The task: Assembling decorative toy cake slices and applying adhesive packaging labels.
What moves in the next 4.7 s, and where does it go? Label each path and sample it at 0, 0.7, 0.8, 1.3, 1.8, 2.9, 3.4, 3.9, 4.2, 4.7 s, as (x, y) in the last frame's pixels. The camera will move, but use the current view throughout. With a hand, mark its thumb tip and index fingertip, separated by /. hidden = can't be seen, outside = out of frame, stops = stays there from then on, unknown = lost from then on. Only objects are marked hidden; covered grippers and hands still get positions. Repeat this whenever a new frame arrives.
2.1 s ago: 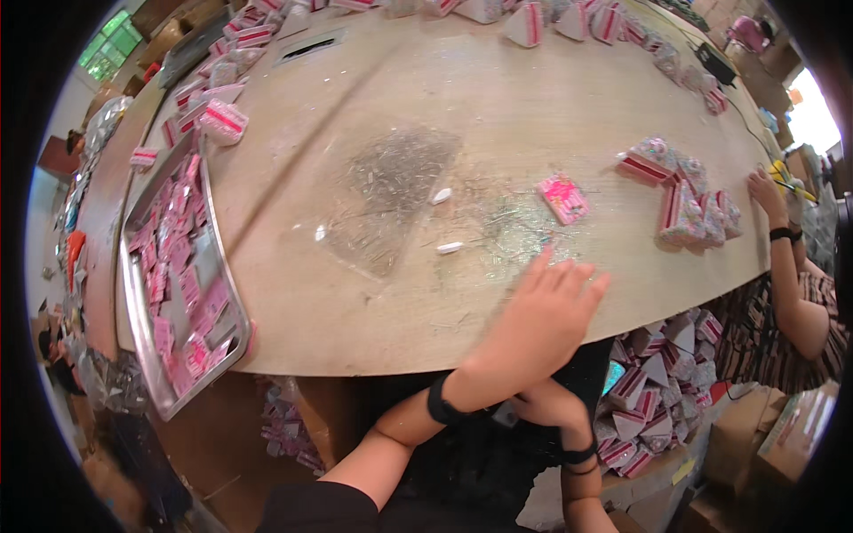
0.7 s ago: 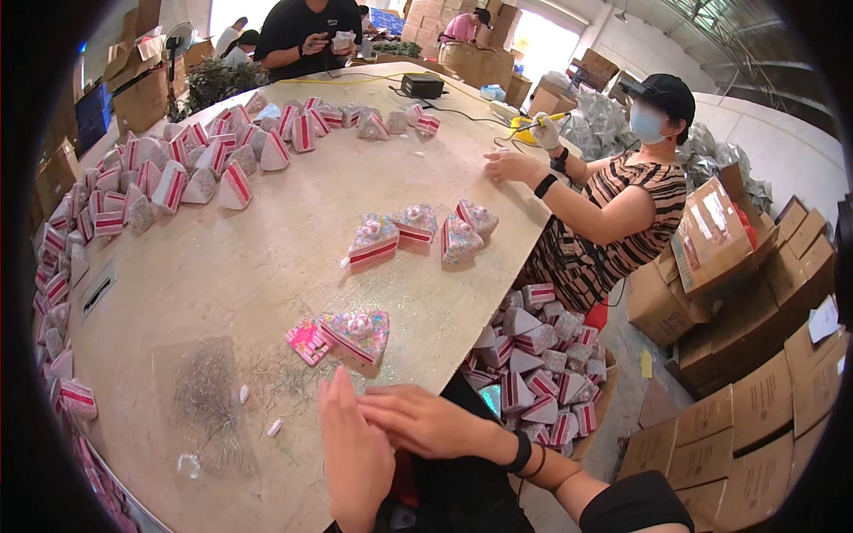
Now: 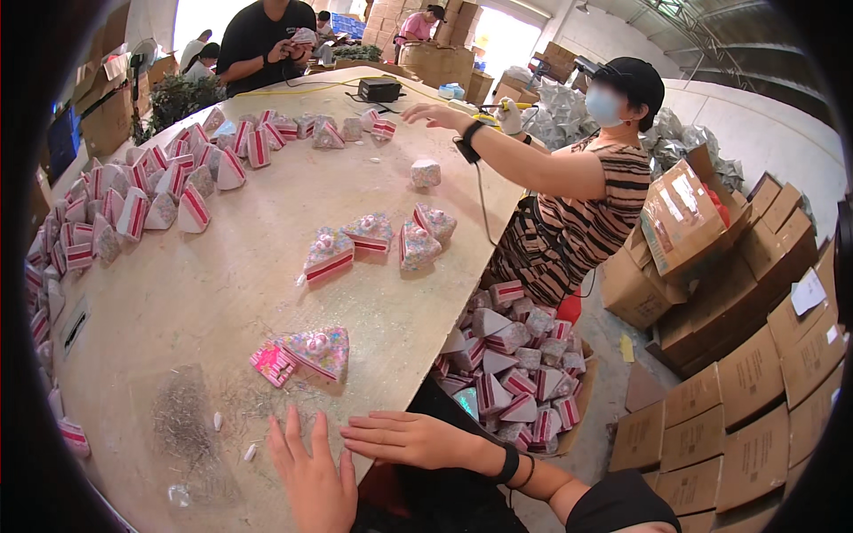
left hand: (338, 453)/(315, 416) (345, 453)/(317, 413) (342, 452)/(316, 414) (316, 432)/(307, 418) (309, 434)/(298, 417) (322, 426)/(316, 423) (328, 466)/(315, 448) unknown
right hand: (379, 462)/(347, 436) (392, 435)/(378, 428) (376, 428)/(363, 419) (326, 422)/(316, 390) (329, 422)/(317, 397) (332, 412)/(315, 384) (328, 410)/(323, 408) (319, 411)/(312, 409) (322, 416)/(313, 412) (331, 413)/(326, 410)

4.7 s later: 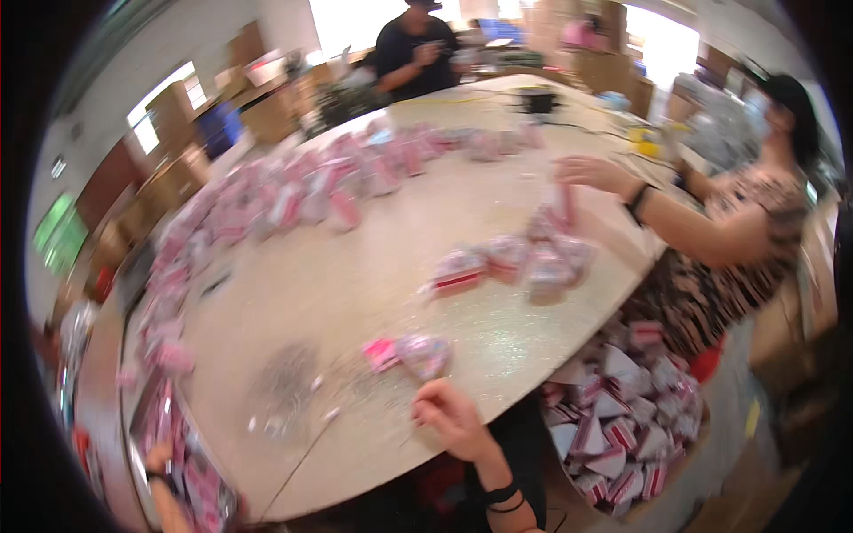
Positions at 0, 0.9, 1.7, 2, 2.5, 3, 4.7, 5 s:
bunch of pink labels: hidden (173, 401) (164, 375) (140, 360) (288, 323) (366, 375) stops
single pink label card: hidden hidden hidden hidden hidden hidden (514, 363) (531, 390)
thin clear plastic tag fastener: (414, 417) (434, 413) (432, 411) (429, 411) (419, 412) (417, 415) hidden hidden
left hand: (167, 418)/(169, 409) (193, 424)/(171, 402) (170, 391)/(162, 376) (144, 373)/(139, 362) (284, 356)/(285, 318) (330, 370)/(333, 341) (504, 373)/(497, 363) (514, 402)/(507, 394)
right hand: (420, 406)/(416, 402) (441, 392)/(439, 395) (440, 394)/(440, 394) (436, 397)/(434, 396) (423, 405)/(422, 400) (420, 407)/(419, 402) (506, 388)/(518, 381) (503, 408)/(514, 394)

